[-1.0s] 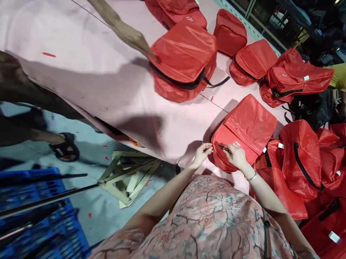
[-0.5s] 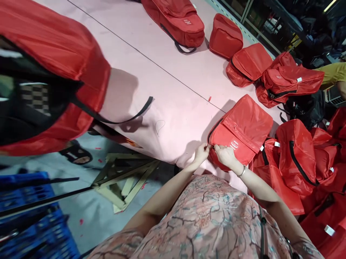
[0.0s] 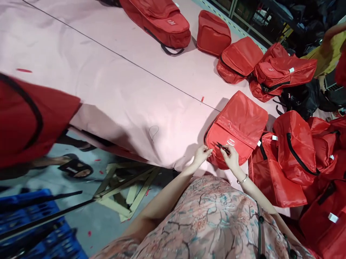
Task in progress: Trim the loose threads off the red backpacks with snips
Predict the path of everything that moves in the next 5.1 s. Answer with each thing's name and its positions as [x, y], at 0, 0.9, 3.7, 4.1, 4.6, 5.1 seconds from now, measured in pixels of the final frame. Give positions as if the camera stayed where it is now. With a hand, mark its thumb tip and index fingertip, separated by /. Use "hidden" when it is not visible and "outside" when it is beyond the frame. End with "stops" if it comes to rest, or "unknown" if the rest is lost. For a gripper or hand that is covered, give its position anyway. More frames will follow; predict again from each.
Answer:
red-handled thread snips: [223, 148] [251, 146] [262, 138] [225, 151] [242, 140] [235, 161]
red backpack with white logo: [237, 129] [200, 126] [224, 116] [217, 122] [215, 124] [211, 125]
left hand: [213, 149]/[208, 151] [172, 123]/[171, 122] [198, 115]/[194, 107] [212, 119]/[212, 117] [181, 131]/[178, 132] [187, 137]/[184, 140]
right hand: [223, 149]/[223, 147] [250, 143]/[250, 142] [259, 136]/[257, 138] [224, 151]/[223, 155] [239, 137]/[237, 141] [234, 152]/[234, 155]

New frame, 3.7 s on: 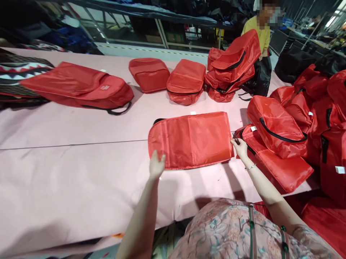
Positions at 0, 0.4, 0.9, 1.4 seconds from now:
red-handled thread snips: [236, 139] [208, 175] [217, 155] [227, 174]
red backpack with white logo: [190, 141] [186, 152] [182, 157] [183, 157]
left hand: [167, 156]/[160, 150] [181, 151]/[182, 148] [153, 185]/[152, 187] [161, 188]/[163, 190]
right hand: [232, 139]/[233, 141] [205, 176]/[208, 179] [212, 155]/[214, 158] [221, 166]/[223, 168]

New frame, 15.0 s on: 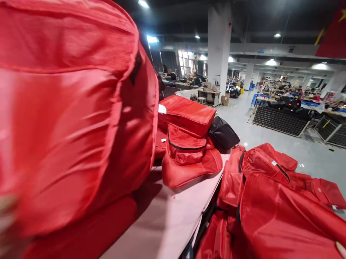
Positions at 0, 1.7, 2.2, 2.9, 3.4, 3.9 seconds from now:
red backpack with white logo: hidden hidden hidden [158, 195] [156, 207] [149, 215]
red backpack with black zipper: [232, 180] [235, 177] [235, 165] [235, 133] [131, 140] [158, 138]

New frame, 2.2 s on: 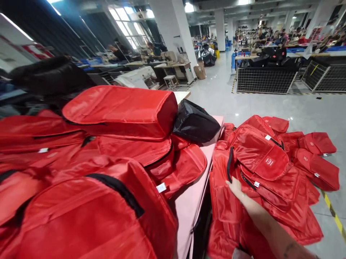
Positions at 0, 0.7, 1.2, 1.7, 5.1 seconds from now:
red backpack with black zipper: [211, 179] [139, 179] hidden outside hidden

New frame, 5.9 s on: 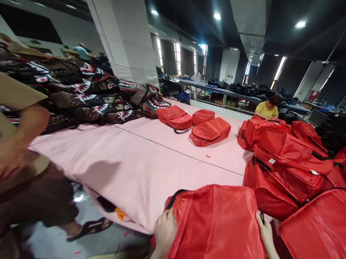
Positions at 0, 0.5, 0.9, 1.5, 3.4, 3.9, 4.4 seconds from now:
red-handled thread snips: [262, 217] [264, 209] [264, 207] [261, 205] hidden [248, 218] [248, 222]
red backpack with white logo: [216, 224] [221, 222] [221, 221] [215, 217] hidden [216, 176] [217, 175]
left hand: [171, 218]/[173, 211] [179, 220]/[174, 219] unknown
right hand: [257, 215]/[255, 215] [258, 207]/[257, 209] [259, 206]/[257, 208] [256, 203]/[257, 208] unknown

